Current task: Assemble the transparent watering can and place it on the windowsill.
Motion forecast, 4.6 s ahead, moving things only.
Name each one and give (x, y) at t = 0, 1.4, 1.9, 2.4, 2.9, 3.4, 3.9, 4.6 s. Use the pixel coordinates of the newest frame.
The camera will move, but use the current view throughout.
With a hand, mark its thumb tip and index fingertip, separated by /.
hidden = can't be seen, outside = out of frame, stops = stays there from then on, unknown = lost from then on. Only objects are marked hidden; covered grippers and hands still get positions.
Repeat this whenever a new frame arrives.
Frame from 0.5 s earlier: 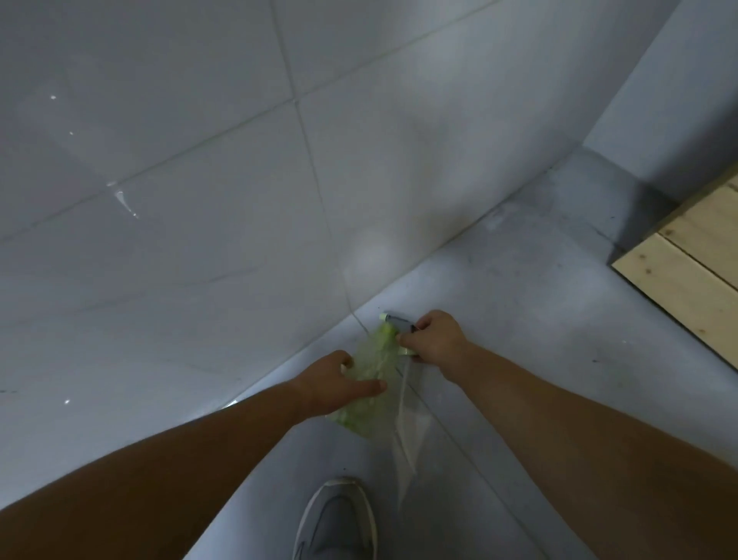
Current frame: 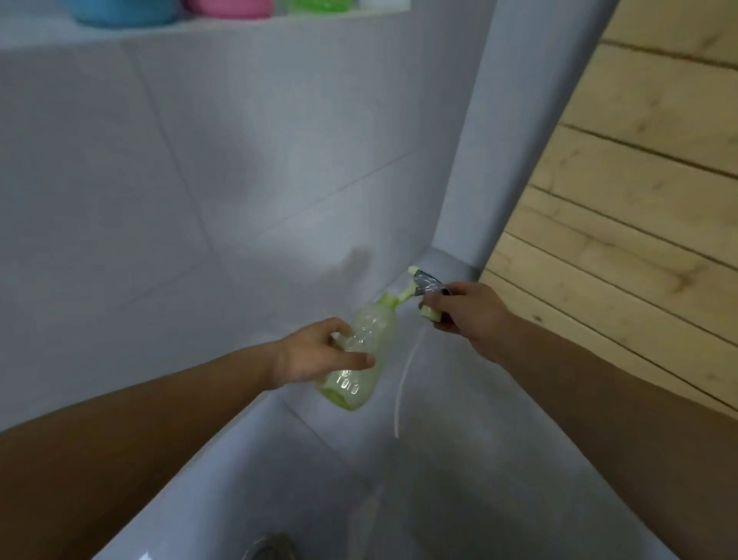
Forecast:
transparent yellow-green bottle: (361, 351) (526, 370) (520, 383) (518, 381) (525, 385) (527, 365) (528, 357) (518, 351)
gray and light green spray head: (427, 286) (677, 200) (656, 211) (654, 221) (657, 221) (671, 200) (686, 172) (665, 175)
left hand: (375, 359)/(357, 339) (550, 426)/(514, 333) (553, 409)/(526, 346) (541, 412)/(523, 343) (558, 418)/(529, 344) (568, 404)/(525, 317) (569, 393)/(520, 329) (562, 393)/(512, 327)
right hand: (423, 299)/(423, 301) (657, 236)/(644, 233) (617, 269)/(600, 224) (602, 261)/(597, 229) (606, 242)/(584, 240) (618, 232)/(599, 217) (651, 223)/(608, 209) (632, 216)/(591, 220)

